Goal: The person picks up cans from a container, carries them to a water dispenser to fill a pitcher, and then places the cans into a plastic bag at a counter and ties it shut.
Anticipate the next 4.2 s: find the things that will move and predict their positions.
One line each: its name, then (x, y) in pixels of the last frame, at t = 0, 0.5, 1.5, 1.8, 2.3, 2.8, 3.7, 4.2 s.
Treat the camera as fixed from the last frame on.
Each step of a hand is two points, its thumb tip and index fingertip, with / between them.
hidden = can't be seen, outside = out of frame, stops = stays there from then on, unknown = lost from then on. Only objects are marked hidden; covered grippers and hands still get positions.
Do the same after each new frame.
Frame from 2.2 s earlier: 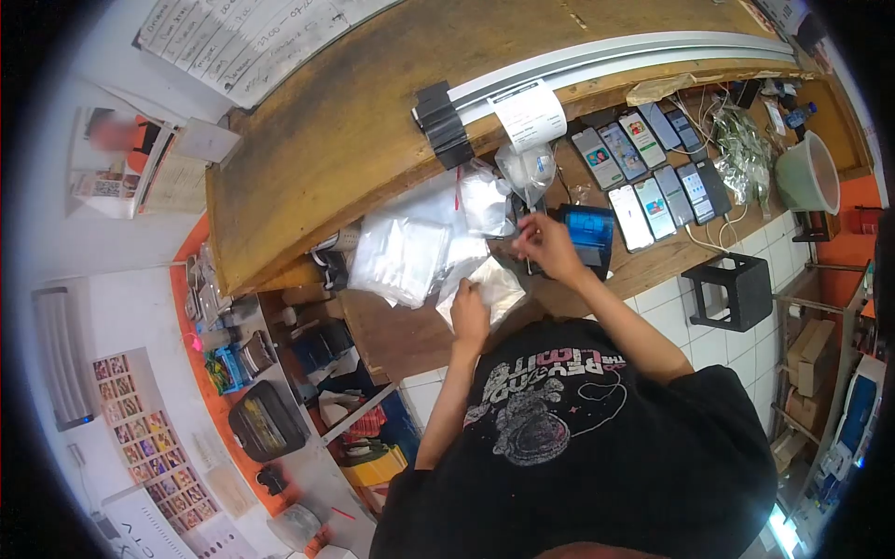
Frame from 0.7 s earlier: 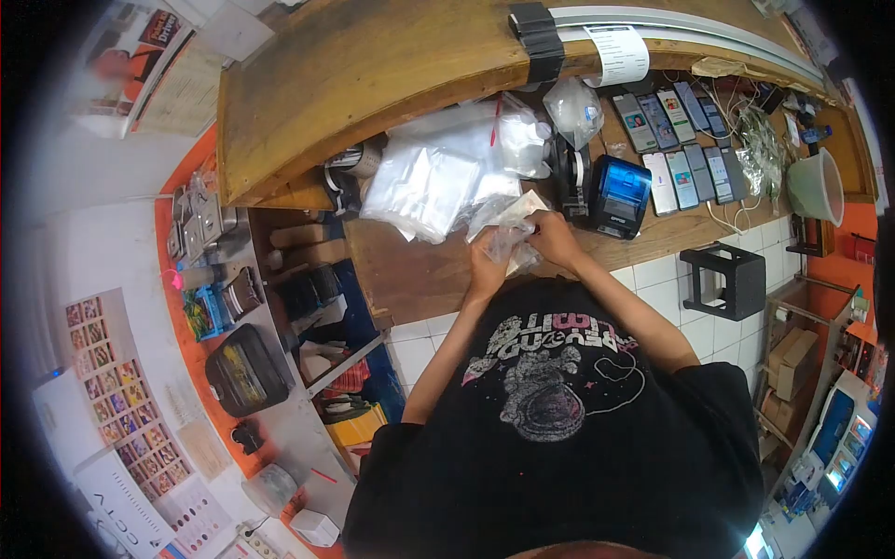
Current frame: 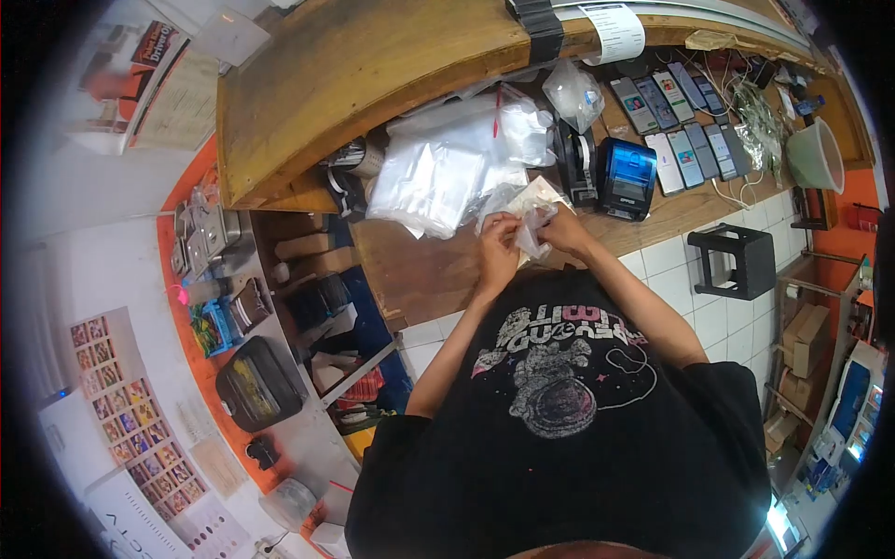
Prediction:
left hand: (521, 231)/(516, 219) (525, 239)/(522, 224) (531, 228)/(525, 225) (530, 227)/(526, 223) (531, 224)/(528, 219) (533, 226)/(529, 220) (515, 204)/(513, 195) (477, 95)/(466, 75)
right hand: (532, 229)/(530, 224) (537, 232)/(536, 222) (543, 229)/(542, 227) (539, 225)/(538, 222) (542, 224)/(539, 220) (542, 223)/(540, 219) (563, 251)/(566, 247) (614, 243)/(613, 242)

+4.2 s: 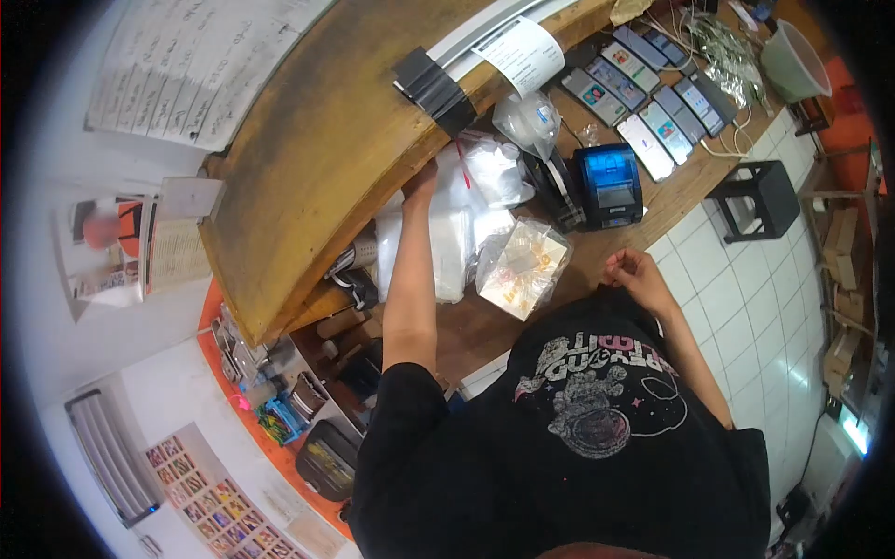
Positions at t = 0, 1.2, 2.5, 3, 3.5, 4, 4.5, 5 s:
small empty clear plastic bag: hidden hidden (755, 298) (830, 400) (844, 406) (845, 425) hidden (848, 439)
left hand: (436, 152)/(418, 137) (413, 158)/(397, 155) (764, 334)/(762, 320) (811, 414)/(826, 396) (844, 405)/(843, 404) (853, 415)/(852, 416) unknown
right hand: (609, 268)/(609, 266) (600, 259)/(599, 257) (770, 306)/(747, 303) (823, 409)/(834, 401) (839, 413)/(842, 411) (847, 431)/(845, 429) unknown

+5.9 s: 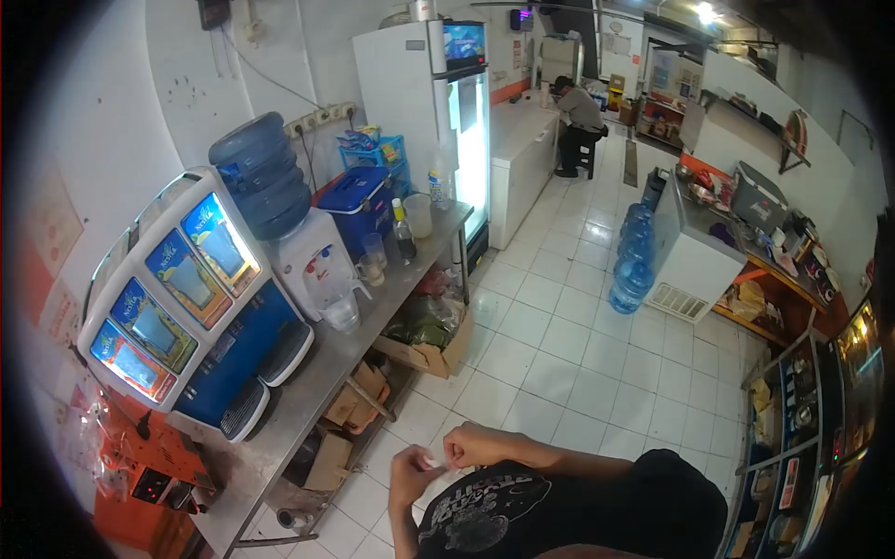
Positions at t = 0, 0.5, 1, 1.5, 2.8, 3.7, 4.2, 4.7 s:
small empty clear plastic bag: (439, 460) (406, 389) (418, 330) (409, 321) (396, 315) (390, 315) (380, 318) (374, 330)
left hand: (446, 468)/(429, 464) (399, 397)/(402, 383) (408, 334)/(408, 328) (404, 330)/(394, 326) (406, 323)/(413, 323) (401, 333)/(386, 331) (387, 334)/(386, 331) (384, 338)/(378, 336)
right hand: (453, 462)/(455, 456) (411, 383)/(412, 377) (415, 325)/(415, 323) (411, 308)/(411, 305) (411, 301)/(408, 297) (401, 302)/(400, 297) (391, 307)/(388, 302) (387, 312)/(385, 307)

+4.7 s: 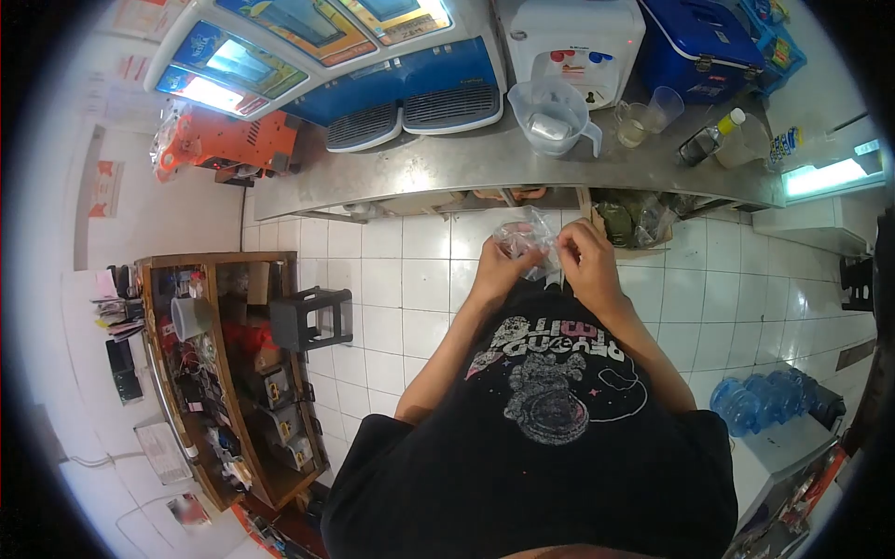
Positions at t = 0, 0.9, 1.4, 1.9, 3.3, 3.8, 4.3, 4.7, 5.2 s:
small empty clear plastic bag: (530, 239) (545, 263) (556, 258) (554, 248) (473, 208) (469, 200) (474, 191) (472, 191) (461, 202)
white can with teal label: (547, 127) (547, 127) (547, 127) (547, 127) (547, 127) (550, 118) (555, 104) (559, 92) (495, 121)
left hand: (533, 251)/(533, 237) (552, 286)/(556, 275) (524, 258)/(523, 245) (504, 243)/(508, 236) (457, 202)/(455, 183) (454, 194)/(450, 177) (459, 184)/(457, 166) (458, 182)/(457, 165) (447, 195)/(446, 177)
right hand: (560, 249)/(564, 244) (575, 281)/(575, 276) (601, 262)/(603, 253) (602, 256)/(602, 252) (548, 134)/(536, 117) (545, 131)/(553, 108) (555, 114)/(561, 83) (559, 103)/(578, 80) (501, 126)/(498, 97)

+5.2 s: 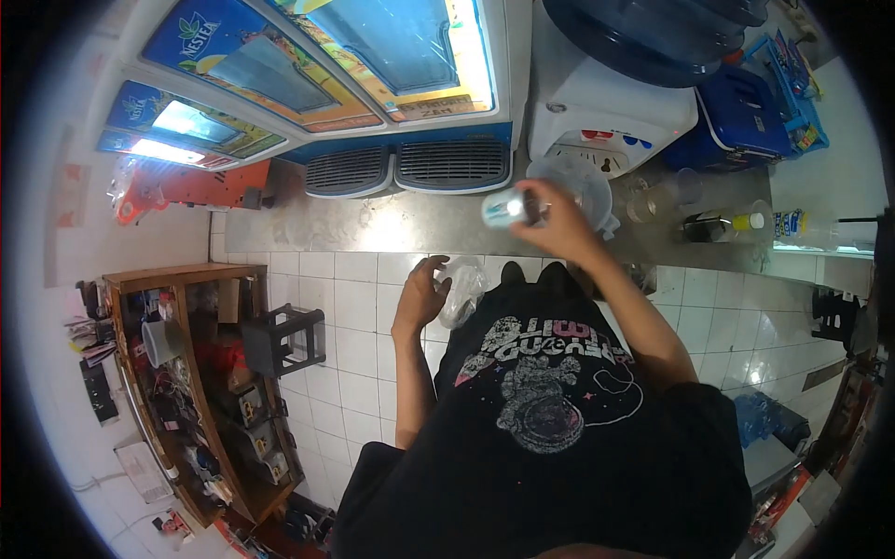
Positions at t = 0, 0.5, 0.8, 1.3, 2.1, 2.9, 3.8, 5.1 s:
small empty clear plastic bag: (461, 289) (448, 317) (447, 309) (448, 309) (448, 308) (448, 312) (538, 253) (409, 311)
white can with teal label: (510, 208) (482, 221) (481, 222) (481, 222) (481, 222) (481, 222) (481, 222) hidden
silver can: (558, 201) (558, 201) (558, 201) (560, 201) (557, 195) (558, 194) (578, 179) (466, 203)
left hand: (447, 280)/(446, 260) (434, 313)/(433, 293) (433, 301)/(432, 281) (433, 301)/(433, 282) (431, 299)/(432, 278) (429, 305)/(429, 285) (524, 230)/(532, 188) (387, 310)/(389, 294)
right hand: (520, 225)/(521, 186) (488, 231)/(484, 209) (577, 205)/(580, 188) (568, 213)/(564, 181) (561, 210)/(556, 183) (564, 208)/(566, 181) (610, 186)/(607, 169) (468, 224)/(476, 179)

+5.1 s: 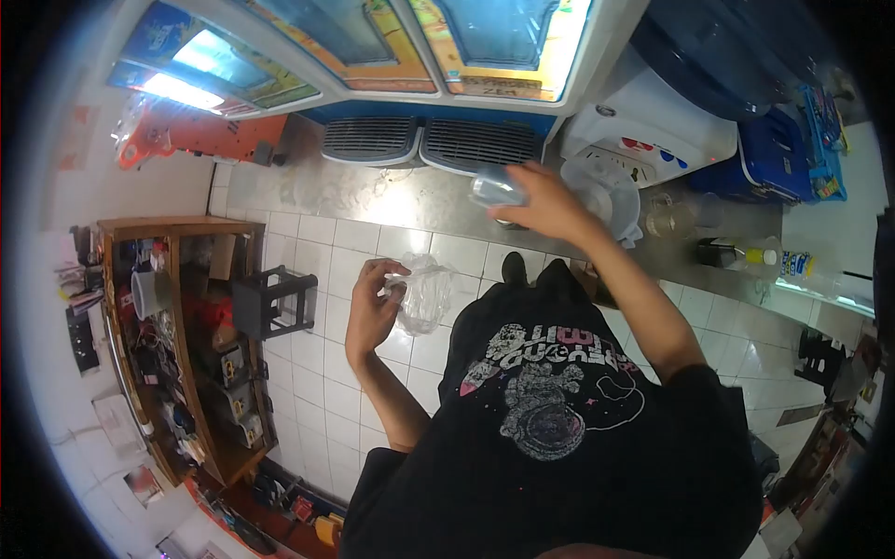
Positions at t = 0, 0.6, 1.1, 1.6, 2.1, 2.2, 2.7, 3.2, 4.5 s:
small empty clear plastic bag: (424, 293) (423, 326) (429, 305) (436, 298) (437, 306) (439, 304) (440, 299) (435, 314) (437, 309)
white can with teal label: hidden (493, 202) (550, 209) (584, 204) (585, 201) (586, 201) (585, 207) (584, 214) (584, 214)
silver can: (498, 190) (465, 199) (465, 199) (465, 199) (465, 199) (465, 199) (465, 199) (460, 198) (589, 198)
left hand: (400, 289)/(405, 272) (401, 326)/(398, 313) (404, 302)/(403, 284) (413, 290)/(413, 272) (414, 299)/(415, 281) (415, 297)/(417, 278) (416, 292)/(419, 273) (411, 307)/(412, 288) (415, 299)/(418, 279)
right hand: (498, 212)/(512, 167) (473, 206)/(471, 194) (552, 229)/(566, 191) (594, 219)/(599, 185) (601, 199)/(598, 189) (608, 204)/(603, 197) (612, 210)/(607, 207) (459, 207)/(454, 195) (608, 215)/(609, 200)

